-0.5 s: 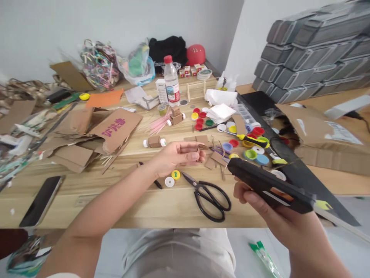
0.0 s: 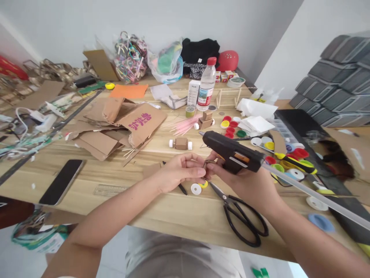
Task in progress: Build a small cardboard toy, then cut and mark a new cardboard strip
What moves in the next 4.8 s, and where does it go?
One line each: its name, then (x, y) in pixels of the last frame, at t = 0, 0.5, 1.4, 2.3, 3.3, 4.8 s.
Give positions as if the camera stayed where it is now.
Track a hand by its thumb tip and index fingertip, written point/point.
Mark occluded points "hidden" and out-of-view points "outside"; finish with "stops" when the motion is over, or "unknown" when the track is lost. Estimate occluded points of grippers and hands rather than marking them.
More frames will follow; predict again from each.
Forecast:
black hot glue gun: (234, 152) (234, 161) (233, 174) (230, 174) (238, 173) (242, 170)
small folded cardboard piece: (207, 165) (201, 170) (188, 156) (190, 160) (191, 164) (184, 158)
left hand: (209, 171)/(203, 165) (197, 171)/(199, 168) (187, 154)/(181, 150) (190, 156)/(184, 153) (191, 160)/(185, 156) (183, 155)/(181, 150)
right hand: (206, 160)/(210, 159) (199, 164)/(204, 165) (217, 184)/(217, 184) (211, 182)/(219, 184) (219, 180)/(223, 184) (220, 175)/(223, 182)

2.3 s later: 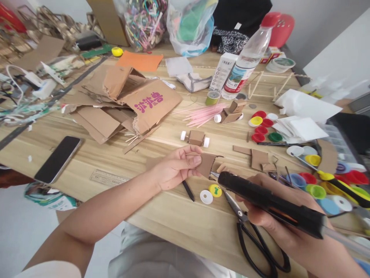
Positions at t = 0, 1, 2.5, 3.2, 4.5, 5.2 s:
black hot glue gun: (272, 203) (281, 201) (296, 204) (267, 208) (369, 238) (287, 204)
small folded cardboard piece: (208, 164) (208, 170) (201, 161) (202, 162) (188, 147) (170, 120)
left hand: (209, 160)/(200, 152) (210, 165)/(201, 156) (202, 159)/(197, 149) (205, 162)/(198, 150) (200, 140)/(186, 136) (177, 124)/(173, 105)
right hand: (248, 217)/(245, 207) (256, 211)/(248, 204) (268, 212)/(254, 206) (247, 222)/(240, 210) (348, 253)/outside (278, 203)/(303, 221)

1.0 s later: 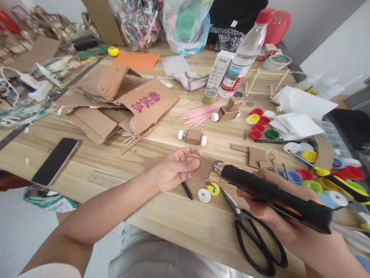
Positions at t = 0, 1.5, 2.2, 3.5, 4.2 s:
black hot glue gun: (276, 198) (291, 200) (263, 205) (363, 232) (284, 201)
small folded cardboard piece: (205, 168) (198, 160) (199, 161) (184, 146) (167, 120)
left hand: (207, 164)/(198, 155) (199, 158)/(194, 148) (202, 160)/(195, 149) (196, 139)/(183, 135) (174, 123)/(168, 104)
right hand: (251, 209)/(245, 201) (262, 209)/(250, 204) (242, 220)/(236, 207) (343, 247)/outside (275, 199)/(299, 217)

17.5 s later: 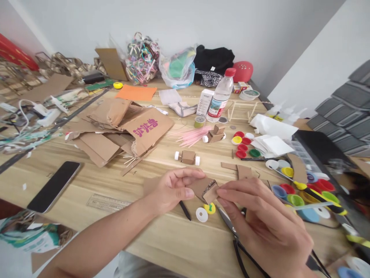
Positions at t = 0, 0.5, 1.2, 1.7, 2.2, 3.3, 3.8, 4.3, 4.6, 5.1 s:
small folded cardboard piece: (201, 188) (201, 188) (201, 193) (201, 194) (201, 191) (201, 192) (200, 193) (192, 193) (185, 189) (199, 196)
creased cardboard strip: (211, 194) (213, 193) (216, 197) (216, 198) (214, 198) (213, 196) (211, 198) (204, 199) (192, 194) (187, 196)
left hand: (196, 198)/(199, 176) (195, 202)/(195, 175) (200, 209)/(198, 185) (200, 210)/(198, 186) (200, 205)/(197, 180) (198, 195)/(203, 180) (197, 194)/(204, 182) (190, 184)/(202, 184) (190, 182)/(198, 184) (189, 182)/(198, 188)
right hand: (224, 193)/(216, 200) (223, 195)/(221, 202) (216, 201)/(218, 200) (216, 204)/(218, 203) (209, 208)/(211, 197) (208, 199)/(210, 196) (203, 200)/(206, 197) (209, 215)/(212, 193) (248, 218)/(241, 194) (246, 233)/(227, 194)

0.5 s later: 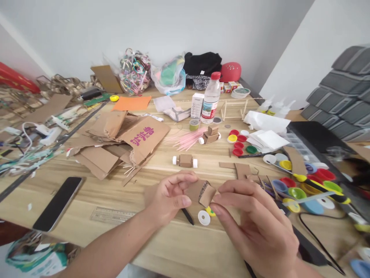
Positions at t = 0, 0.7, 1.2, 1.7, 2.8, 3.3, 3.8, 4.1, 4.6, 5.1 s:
small folded cardboard piece: (196, 191) (196, 196) (196, 197) (196, 194) (197, 194) (196, 195) (189, 196) (182, 193) (196, 199) (189, 191)
creased cardboard strip: (207, 195) (210, 198) (209, 199) (208, 199) (207, 198) (206, 200) (199, 201) (189, 198) (185, 200) (179, 194)
left hand: (191, 205)/(190, 178) (196, 212)/(193, 188) (196, 212)/(193, 188) (195, 207)/(193, 183) (193, 197)/(198, 183) (192, 197)/(200, 184) (185, 188)/(199, 187) (186, 185)/(194, 186) (185, 186)/(195, 191) (177, 180)/(183, 180)
right hand: (217, 195)/(215, 202) (210, 202)/(212, 201) (211, 205)/(211, 204) (205, 210)/(205, 199) (204, 201)/(204, 197) (199, 202)/(201, 199) (204, 217)/(205, 194) (238, 215)/(228, 193) (236, 231)/(215, 194) (235, 227)/(216, 197)

